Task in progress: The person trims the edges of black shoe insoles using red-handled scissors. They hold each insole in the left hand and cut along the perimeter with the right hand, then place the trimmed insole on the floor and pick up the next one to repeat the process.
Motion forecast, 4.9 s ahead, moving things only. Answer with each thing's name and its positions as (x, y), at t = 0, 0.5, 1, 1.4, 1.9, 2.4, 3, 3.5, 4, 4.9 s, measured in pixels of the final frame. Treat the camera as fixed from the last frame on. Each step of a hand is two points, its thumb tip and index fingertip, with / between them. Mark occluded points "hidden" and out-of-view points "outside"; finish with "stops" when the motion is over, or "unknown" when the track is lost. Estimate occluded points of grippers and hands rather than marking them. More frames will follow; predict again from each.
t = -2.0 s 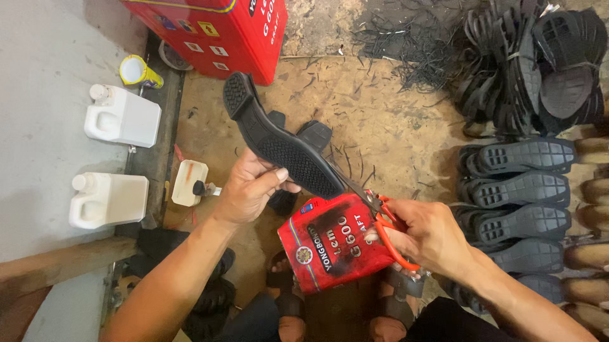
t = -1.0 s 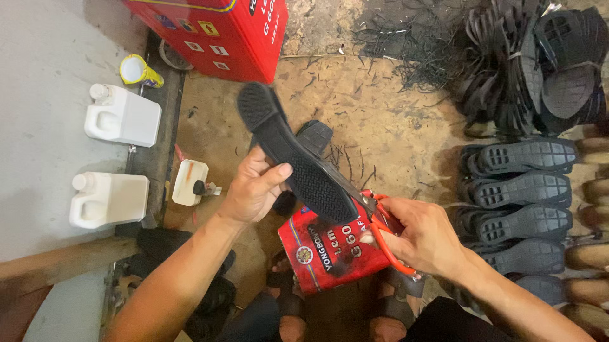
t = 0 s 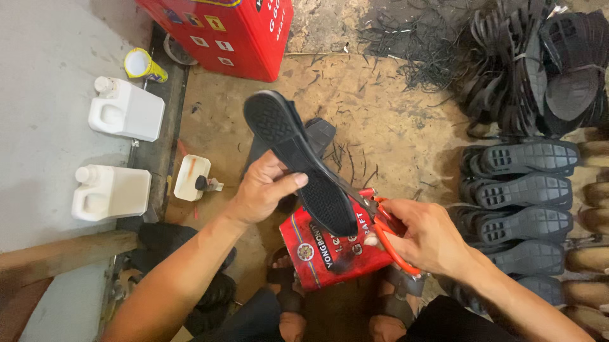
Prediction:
red-handled scissors: (372, 209) (371, 217) (374, 216) (372, 212) (375, 213) (368, 213) (369, 202) (374, 201) (385, 212) (386, 220)
black rubber shoe sole: (301, 163) (316, 175) (334, 186) (332, 184) (347, 205) (324, 198) (345, 205) (338, 196) (313, 191) (315, 200)
left hand: (303, 180)/(308, 155) (314, 181)/(322, 156) (331, 192)/(340, 180) (321, 177)/(328, 156) (334, 195)/(341, 170) (311, 169)/(318, 150) (335, 199)/(345, 183) (327, 190)/(339, 178) (306, 191)/(322, 173) (301, 203)/(314, 185)
right hand: (373, 241)/(380, 209) (366, 242)/(370, 230) (366, 237)/(365, 222) (367, 232)/(365, 220) (367, 224)/(364, 213) (364, 233)/(372, 230) (361, 223)/(366, 199) (364, 228)/(386, 215) (384, 244)/(401, 226) (392, 250)/(406, 225)

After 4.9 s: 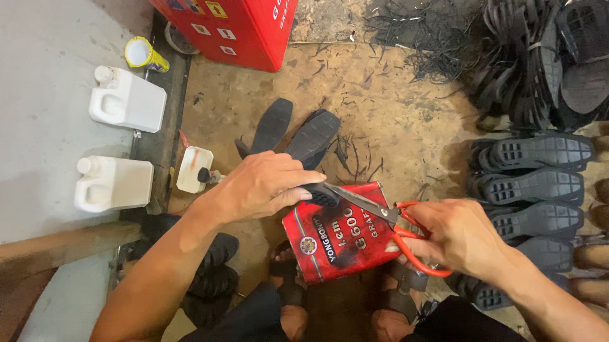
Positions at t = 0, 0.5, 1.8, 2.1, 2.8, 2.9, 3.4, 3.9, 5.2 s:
red-handled scissors: (391, 216) (392, 198) (387, 198) (386, 198) (385, 197) (379, 208) (361, 229) (361, 229) (380, 196)
black rubber shoe sole: (319, 195) (301, 204) (291, 229) (291, 229) (291, 183) (268, 141) (330, 124) stops
black rubber shoe sole: (268, 132) (268, 132) (268, 132) (268, 132) (268, 132) (268, 132) (268, 132) (262, 140) (300, 131)
left hand: (304, 198)/(318, 179) (283, 153)/(326, 138) (310, 172)/(328, 213) (308, 173)/(330, 211) (283, 165)/(291, 127) (245, 140)/(229, 93) (266, 178)/(254, 152) (260, 176)/(247, 152) (311, 165)/(318, 142)
right hand: (397, 246)/(411, 220) (391, 218)/(409, 212) (386, 229)/(404, 199) (386, 229)/(405, 203) (390, 223)/(408, 208) (382, 227)/(397, 219) (369, 246)/(381, 232) (368, 246)/(382, 231) (374, 224)/(387, 203)

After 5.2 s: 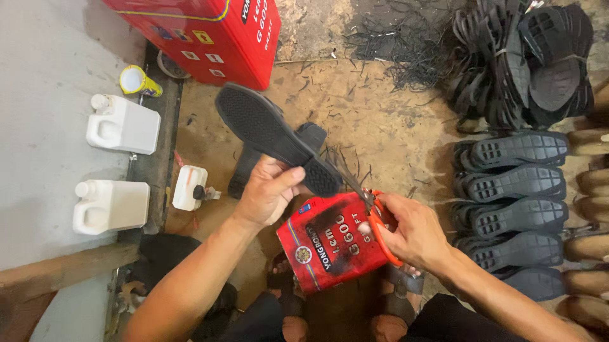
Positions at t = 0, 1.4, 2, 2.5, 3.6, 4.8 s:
red-handled scissors: (369, 200) (364, 211) (369, 213) (369, 210) (369, 203) (373, 197)
black rubber shoe sole: (278, 141) (311, 175) (318, 176) (319, 172) (320, 182) (310, 180)
left hand: (299, 174)/(304, 152) (318, 186)/(325, 172) (325, 195)/(332, 184) (304, 172)/(310, 143) (312, 178)/(319, 153) (303, 182)/(312, 166)
right hand: (365, 228)/(377, 208) (363, 229)/(364, 215) (363, 233)/(364, 219) (363, 230)/(372, 218) (366, 234)/(375, 207) (372, 232)/(379, 200)

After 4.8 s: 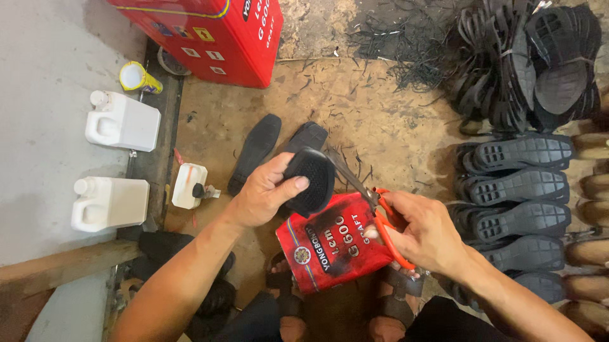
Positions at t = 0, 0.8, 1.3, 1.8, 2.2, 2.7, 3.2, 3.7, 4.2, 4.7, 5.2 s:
red-handled scissors: (373, 199) (373, 204) (379, 211) (373, 212) (374, 215) (374, 205) (399, 179) (379, 201) (371, 208) stops
black rubber shoe sole: (309, 184) (307, 189) (302, 193) (312, 206) (313, 207) (336, 219) (352, 198) (263, 140) (264, 145) stops
left hand: (303, 183)/(312, 167) (303, 191)/(315, 173) (299, 194)/(312, 179) (310, 208)/(324, 196) (305, 211)/(322, 196) (326, 225)/(345, 206) (320, 189)/(354, 190) (274, 160)/(272, 127) (275, 164)/(271, 129) stops
right hand: (372, 234)/(380, 202) (374, 238)/(392, 220) (386, 238)/(393, 224) (380, 241)/(393, 221) (379, 243)/(391, 223) (364, 237)/(364, 205) (374, 219)/(380, 218) (370, 231)/(385, 204) (364, 239)/(380, 212) (364, 242)/(379, 218) (365, 237)/(378, 213)

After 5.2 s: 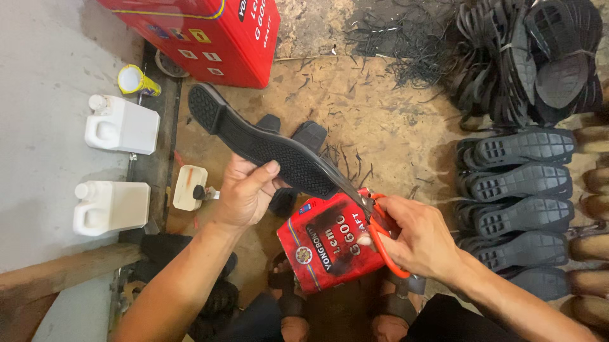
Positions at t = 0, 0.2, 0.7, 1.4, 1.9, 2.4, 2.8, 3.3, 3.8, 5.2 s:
red-handled scissors: (367, 206) (368, 207) (375, 211) (369, 212) (368, 215) (366, 221) (367, 215) (370, 214) (365, 211) (360, 212)
black rubber shoe sole: (263, 146) (262, 146) (259, 142) (289, 164) (304, 176) (312, 181) (322, 194) (337, 210) (314, 179) (317, 193)
left hand: (272, 167)/(268, 128) (272, 166)/(267, 126) (266, 164)/(265, 130) (295, 185)/(297, 156) (301, 184)/(306, 165) (308, 182)/(313, 167) (319, 188)/(324, 174) (332, 202)/(341, 188) (294, 166)/(304, 148) (298, 176)/(308, 157)
right hand: (366, 236)/(379, 211) (364, 242)/(382, 220) (376, 232)/(380, 217) (370, 236)/(380, 219) (365, 244)/(373, 221) (364, 249)/(362, 237) (365, 244)/(362, 224) (365, 228)/(363, 218) (365, 236)/(369, 226) (359, 239)/(357, 224)

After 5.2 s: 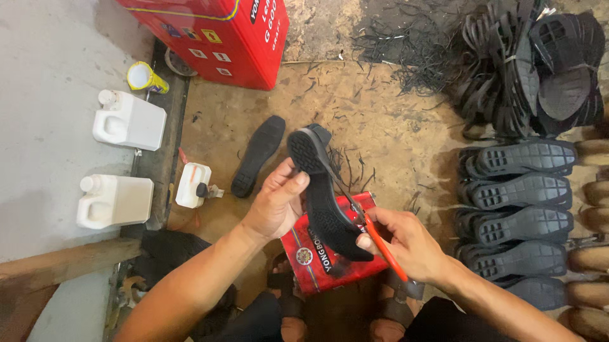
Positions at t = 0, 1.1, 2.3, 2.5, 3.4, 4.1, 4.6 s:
red-handled scissors: (362, 215) (379, 213) (384, 209) (385, 201) (377, 196) (372, 200) (382, 204)
black rubber shoe sole: (321, 195) (309, 200) (300, 190) (291, 184) (317, 215) (331, 197) (350, 206)
left hand: (302, 177)/(313, 158) (299, 201)/(311, 188) (291, 193)/(302, 165) (301, 194)/(301, 154) (305, 183)/(335, 204) (316, 182)/(337, 188) (330, 197)/(354, 196)
right hand: (360, 242)/(359, 227) (380, 244)/(394, 227) (387, 237)/(400, 229) (381, 227)/(401, 217) (376, 226)/(395, 205) (365, 228)/(391, 214) (373, 236)/(402, 224)

